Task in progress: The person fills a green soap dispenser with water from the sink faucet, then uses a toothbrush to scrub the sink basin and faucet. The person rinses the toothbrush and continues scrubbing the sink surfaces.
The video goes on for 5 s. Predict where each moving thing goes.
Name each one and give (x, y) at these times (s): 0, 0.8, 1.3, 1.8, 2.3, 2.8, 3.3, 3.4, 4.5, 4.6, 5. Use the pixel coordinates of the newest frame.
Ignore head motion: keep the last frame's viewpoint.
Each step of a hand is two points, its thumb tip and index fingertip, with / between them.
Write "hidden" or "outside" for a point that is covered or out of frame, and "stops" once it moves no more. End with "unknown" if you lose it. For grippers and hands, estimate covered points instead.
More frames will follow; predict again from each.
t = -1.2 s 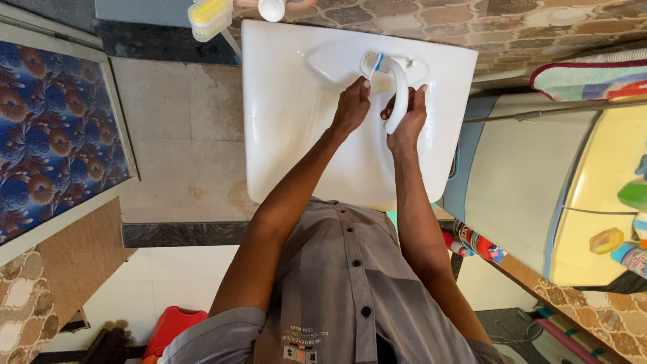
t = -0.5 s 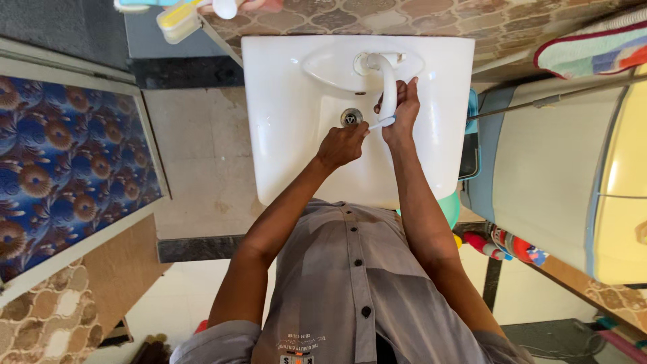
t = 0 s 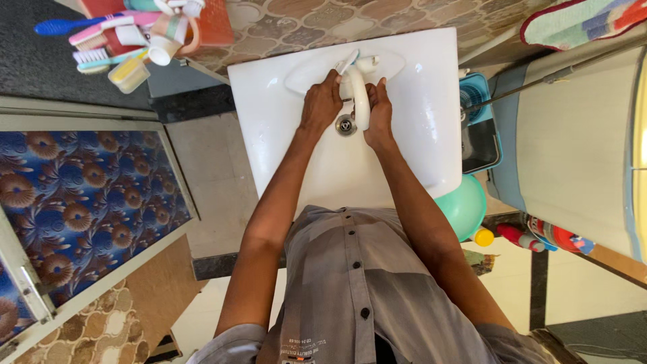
blue and white toothbrush: (346, 67) (365, 142) (380, 116) (355, 93) (351, 95) (348, 90) (344, 94) (343, 86) (356, 82) (356, 82) hidden
left hand: (339, 81)/(338, 80) (363, 137)/(372, 144) (363, 102)/(352, 85) (357, 87)/(345, 67) (350, 78)/(338, 61) (351, 76)/(338, 59) (351, 75)/(338, 59) (351, 76)/(338, 59) (351, 67)/(339, 56) (351, 63)/(340, 55) (338, 67)/(334, 63)
right hand: (385, 79)/(361, 93) (412, 117)/(395, 123) (392, 123)/(384, 120) (366, 100)/(361, 105) (361, 101)/(356, 112) (356, 97)/(353, 115) (355, 102)/(349, 117) (354, 99)/(349, 113) (358, 86)/(359, 98) (359, 86)/(360, 97) (353, 104)/(357, 108)

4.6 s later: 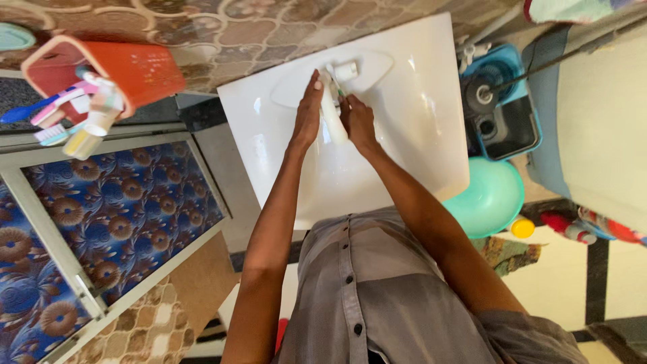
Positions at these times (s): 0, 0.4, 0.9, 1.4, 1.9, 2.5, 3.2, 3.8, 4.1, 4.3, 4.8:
blue and white toothbrush: (339, 92) hidden hidden hidden hidden (329, 99) (322, 103) stops
left hand: (319, 83)/(315, 71) (310, 86)/(313, 77) (307, 85)/(312, 74) (307, 85)/(312, 73) (307, 85)/(312, 72) (306, 90)/(308, 75) (300, 91)/(300, 74) stops
right hand: (341, 96)/(344, 107) (339, 114)/(343, 117) (334, 120)/(339, 116) (333, 119)/(336, 121) (336, 112)/(332, 122) (336, 111)/(331, 129) (332, 110)/(327, 130) (331, 110)/(327, 131) (330, 108)/(327, 131) stops

